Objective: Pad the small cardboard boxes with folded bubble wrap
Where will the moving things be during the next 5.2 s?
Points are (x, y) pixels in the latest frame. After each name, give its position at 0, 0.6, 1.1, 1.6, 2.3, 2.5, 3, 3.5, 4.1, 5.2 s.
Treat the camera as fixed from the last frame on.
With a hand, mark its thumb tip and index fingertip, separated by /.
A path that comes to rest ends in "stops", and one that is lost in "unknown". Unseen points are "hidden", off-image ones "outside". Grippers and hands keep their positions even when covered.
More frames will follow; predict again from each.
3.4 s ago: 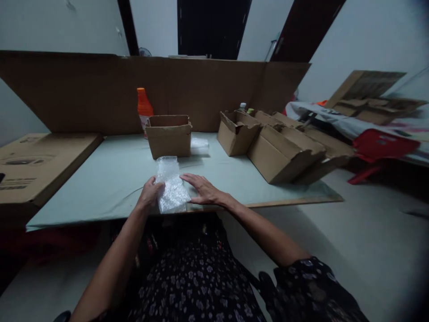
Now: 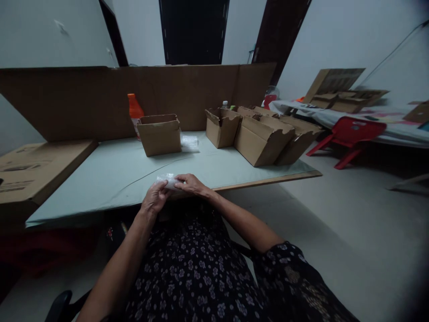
bubble wrap sheet: (170, 182) (167, 168) (182, 154) (191, 111) (158, 155) (158, 153) (163, 152) (168, 145) (152, 159) hidden
small cardboard box with red packets: (160, 135) (160, 135) (160, 135) (162, 137) (160, 137) (160, 133) (162, 142) (165, 132) (142, 143) (65, 124)
left hand: (168, 180)/(167, 178) (165, 161)/(161, 162) (158, 136)/(153, 129) (153, 138)/(158, 137) (148, 143)/(154, 139) (149, 141)/(155, 137) (144, 154)/(138, 151) (153, 144)/(147, 146) (136, 171)/(116, 156) unknown
right hand: (175, 185)/(172, 185) (167, 166)/(171, 170) (184, 148)/(185, 153) (190, 106)/(189, 108) (165, 146)/(166, 145) (166, 146)/(166, 141) (183, 143)/(183, 136) (182, 141)/(184, 135) (164, 156)/(164, 148) (82, 145)/(83, 138)

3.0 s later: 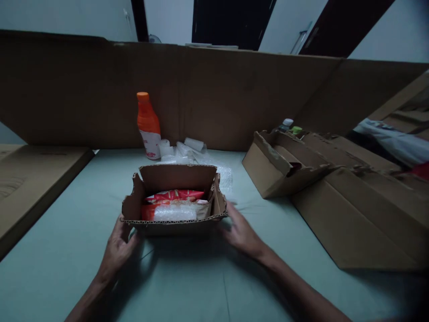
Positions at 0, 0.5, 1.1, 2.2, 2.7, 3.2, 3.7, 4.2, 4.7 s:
bubble wrap sheet: (175, 213) (186, 207) (155, 216) hidden hidden hidden hidden hidden hidden
bubble wrap strip: (227, 182) (227, 182) (227, 182) (227, 182) (227, 182) (221, 184) (198, 206) (166, 239) (161, 257)
small cardboard box with red packets: (176, 201) (184, 194) (133, 210) (13, 139) (49, 149) stops
small cardboard box with white and blue packets: (282, 165) (282, 165) (282, 165) (282, 165) (282, 165) (282, 165) (282, 165) (280, 166) (243, 211)
left hand: (141, 224)/(134, 205) (158, 226)/(149, 211) (124, 254)/(96, 213) unknown
right hand: (215, 218)/(214, 194) (213, 212)/(216, 192) (175, 221)/(178, 200) (58, 166)/(64, 153) (99, 198)/(96, 190) (230, 193)/(227, 183) (200, 232)/(198, 225) (278, 159)/(279, 151) (224, 167)/(207, 156)

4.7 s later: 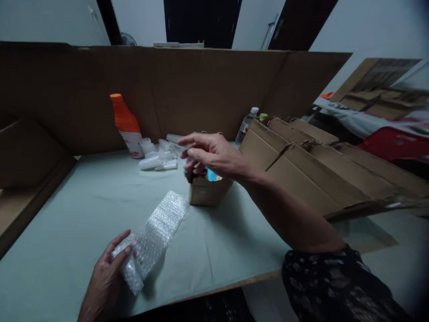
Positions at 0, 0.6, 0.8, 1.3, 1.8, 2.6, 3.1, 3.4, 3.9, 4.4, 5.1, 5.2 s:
bubble wrap strip: (153, 240) (159, 255) (168, 251) (172, 226) (165, 262) (184, 235) (182, 234) (184, 228) (186, 233) (186, 233) (186, 257) (178, 257)
small cardboard box with white and blue packets: (209, 183) (203, 172) (199, 176) (183, 171) (173, 167) stops
left hand: (134, 244)/(128, 232) (140, 250)/(135, 239) (157, 246)/(154, 236) (172, 202)/(156, 192) (157, 250)/(160, 225) (116, 242)/(111, 227) (140, 254)/(140, 242) (141, 240)/(127, 228) (140, 219)/(130, 205) (157, 209)/(149, 197) (133, 297)/(133, 264) (139, 318)/(149, 284)
right hand: (190, 150)/(176, 143) (221, 164)/(214, 150) (222, 172)/(217, 162) (205, 188)/(206, 179) (189, 268)/(168, 222) (208, 212)/(207, 212) (206, 232)/(198, 220) (224, 217)/(224, 206) (212, 196)/(210, 184) (208, 193)/(206, 184) (223, 209)/(218, 207) (207, 199)/(203, 198)

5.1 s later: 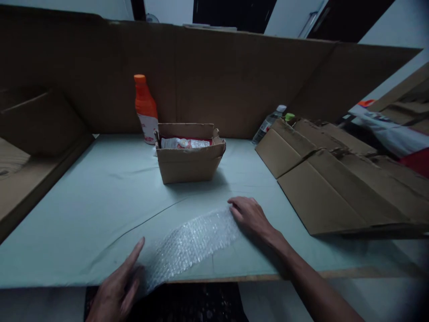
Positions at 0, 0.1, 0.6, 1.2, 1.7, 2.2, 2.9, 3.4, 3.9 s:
bubble wrap strip: (190, 244) (182, 242) (183, 234) (188, 221) (188, 221) (190, 219) (190, 226) (192, 232) (193, 223)
left hand: (137, 270)/(140, 240) (142, 289)/(153, 261) (166, 278)/(175, 262) (172, 242)/(174, 225) (170, 239)/(170, 224) (173, 238)/(175, 228) (176, 253)/(179, 246) (176, 257)/(183, 247) (172, 241)/(168, 225)
right hand: (232, 205)/(226, 202) (217, 193)/(212, 192) (195, 248)/(186, 244) (190, 267)/(186, 240) (196, 235)/(194, 218) (188, 263)/(186, 243) (203, 254)/(198, 243) (200, 255)/(194, 247) (197, 241)/(192, 230)

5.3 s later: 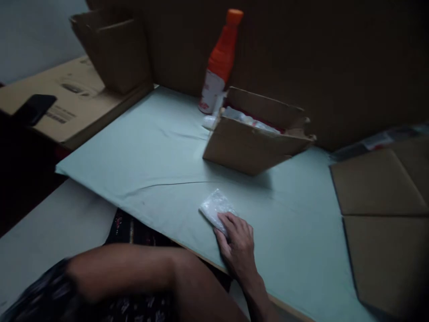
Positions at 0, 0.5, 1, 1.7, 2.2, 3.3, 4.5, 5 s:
bubble wrap strip: (217, 209) (212, 225) (224, 239) (319, 106) (259, 126) hidden hidden hidden
small cardboard box with white and blue packets: (255, 134) (255, 134) (255, 134) (267, 131) (267, 128) (259, 129) (50, 88) hidden
right hand: (220, 227)/(218, 215) (218, 232)/(214, 224) (228, 234)/(225, 229) (333, 114)/(347, 103) (270, 127)/(267, 124) (275, 159)/(278, 151) (105, 88)/(100, 66) (116, 109)/(118, 96)

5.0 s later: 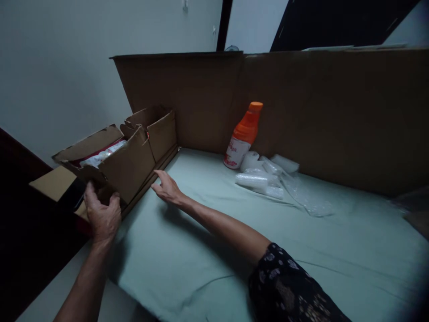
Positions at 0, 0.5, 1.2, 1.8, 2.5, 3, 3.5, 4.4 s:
small cardboard box with white carton: hidden hidden hidden outside (295, 213) (278, 205) (298, 211) (261, 205)
clear bubble wrap piece: (308, 197) (308, 197) (308, 197) (308, 197) (308, 197) (318, 206) outside outside
right hand: (153, 185)/(153, 171) (247, 277)/(241, 265) unknown

